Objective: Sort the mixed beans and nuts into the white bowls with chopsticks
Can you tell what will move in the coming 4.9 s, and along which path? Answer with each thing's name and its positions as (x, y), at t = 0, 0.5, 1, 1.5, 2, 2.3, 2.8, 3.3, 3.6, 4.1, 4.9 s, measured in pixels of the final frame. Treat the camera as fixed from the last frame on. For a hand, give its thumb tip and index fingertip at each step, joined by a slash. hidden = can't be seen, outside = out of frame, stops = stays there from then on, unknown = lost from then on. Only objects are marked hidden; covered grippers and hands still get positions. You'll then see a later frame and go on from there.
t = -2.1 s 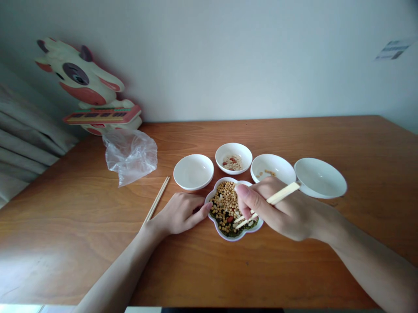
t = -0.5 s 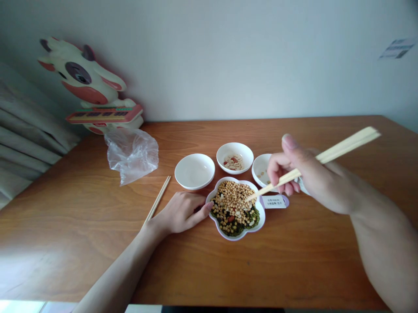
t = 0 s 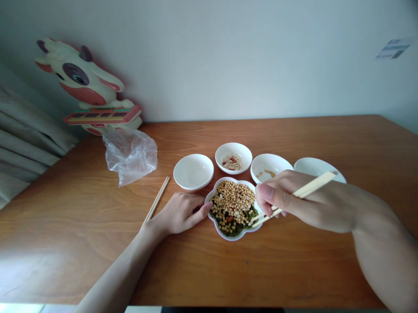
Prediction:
pair of wooden chopsticks: (293, 198) (287, 189) (310, 163) (277, 208) (292, 196) (302, 162) (275, 203) (278, 202) (284, 201) (270, 203) (271, 199)
small red nut: (230, 218) (230, 218) (230, 218) (230, 218) (231, 212) (236, 158) hidden hidden hidden hidden hidden
right hand: (260, 195)/(276, 219) (258, 180)/(267, 213) (287, 139)/(270, 176) (245, 206)/(262, 225) (260, 185)/(261, 215) (287, 135)/(267, 165) (248, 200)/(254, 217) (248, 194)/(254, 215) (261, 194)/(260, 217) (242, 195)/(251, 216) (242, 192)/(252, 214)

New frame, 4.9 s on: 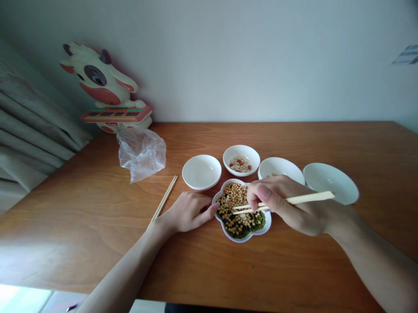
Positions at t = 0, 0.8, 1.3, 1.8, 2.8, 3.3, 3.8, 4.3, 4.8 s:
pair of wooden chopsticks: (283, 203) (326, 167) (299, 198) (293, 197) (289, 203) (296, 193) (284, 200) (288, 202) (284, 203)
right hand: (254, 194)/(261, 216) (315, 139)/(281, 163) (274, 186)/(274, 216) (266, 183)/(269, 214) (259, 196)/(267, 214) (270, 180)/(269, 210) (256, 191)/(264, 212) (259, 195)/(268, 214) (254, 195)/(264, 215)

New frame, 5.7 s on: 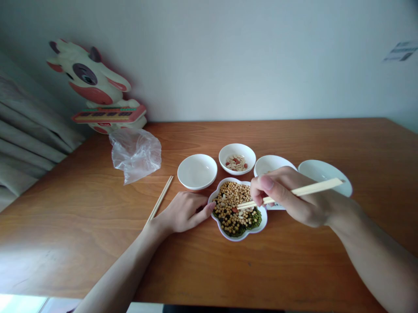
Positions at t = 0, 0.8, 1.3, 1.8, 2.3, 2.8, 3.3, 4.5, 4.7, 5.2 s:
pair of wooden chopsticks: (288, 195) (276, 202) (286, 199) (280, 205) (282, 198) (315, 165) (269, 194) (272, 137) (257, 160) (242, 181)
small red nut: (234, 210) (234, 210) (234, 210) (234, 210) (237, 209) (235, 161) hidden hidden hidden hidden
right hand: (257, 184)/(264, 209) (245, 194)/(259, 213) (255, 191)/(268, 211) (246, 199)/(263, 216) (251, 186)/(258, 210) (305, 134)/(271, 168) (249, 174)/(249, 205) (255, 112)/(250, 152) (229, 145)/(240, 180) (212, 176)/(232, 194)

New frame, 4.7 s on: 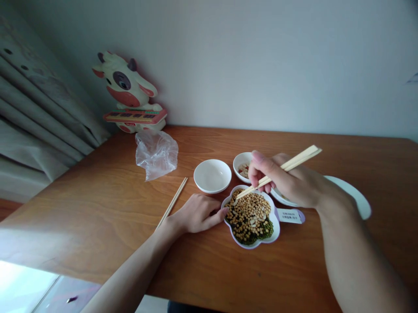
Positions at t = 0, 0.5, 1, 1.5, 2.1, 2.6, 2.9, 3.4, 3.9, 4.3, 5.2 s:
pair of wooden chopsticks: (279, 172) (260, 190) (299, 162) (268, 186) (260, 181) (313, 151) (274, 179) (255, 185) (257, 182) (257, 182) (315, 151)
left hand: (228, 211)/(214, 219) (228, 212)/(213, 219) (228, 211)/(214, 219) (225, 209)/(213, 220) (221, 211)/(214, 220) (219, 214)/(214, 219) (217, 216)/(215, 219) (222, 223)/(214, 220) (229, 235)/(230, 199) (229, 232)/(231, 201) (228, 231)/(228, 204)
right hand: (255, 156)/(259, 189) (233, 183)/(248, 201) (275, 144)/(268, 175) (244, 175)/(253, 202) (238, 169)/(248, 196) (289, 131)/(280, 160) (251, 163)/(255, 193) (238, 169)/(245, 198) (240, 165)/(246, 197) (242, 163)/(245, 198) (297, 125)/(280, 161)

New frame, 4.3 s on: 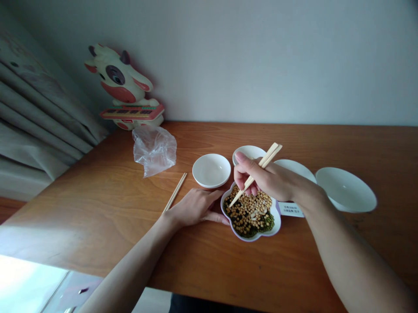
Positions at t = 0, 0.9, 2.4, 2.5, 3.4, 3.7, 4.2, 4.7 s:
pair of wooden chopsticks: (256, 174) (318, 138) (270, 181) (319, 155) (263, 177) (265, 176) (321, 143) (271, 169)
right hand: (239, 155)/(245, 191) (298, 110)/(281, 152) (241, 166)/(253, 201) (284, 130)/(275, 174) (242, 159)/(253, 189) (242, 157)/(254, 189) (302, 113)/(281, 157) (253, 150)/(261, 184)

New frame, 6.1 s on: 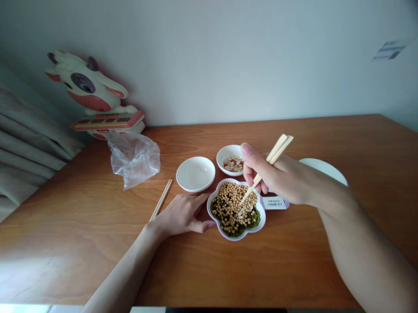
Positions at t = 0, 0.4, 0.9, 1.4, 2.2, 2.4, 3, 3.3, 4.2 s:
pair of wooden chopsticks: (266, 169) (255, 170) (270, 156) (267, 159) (264, 163) (275, 154) (302, 187) (281, 194) hidden
right hand: (247, 151)/(255, 185) (239, 148)/(248, 182) (252, 131)/(255, 172) unknown

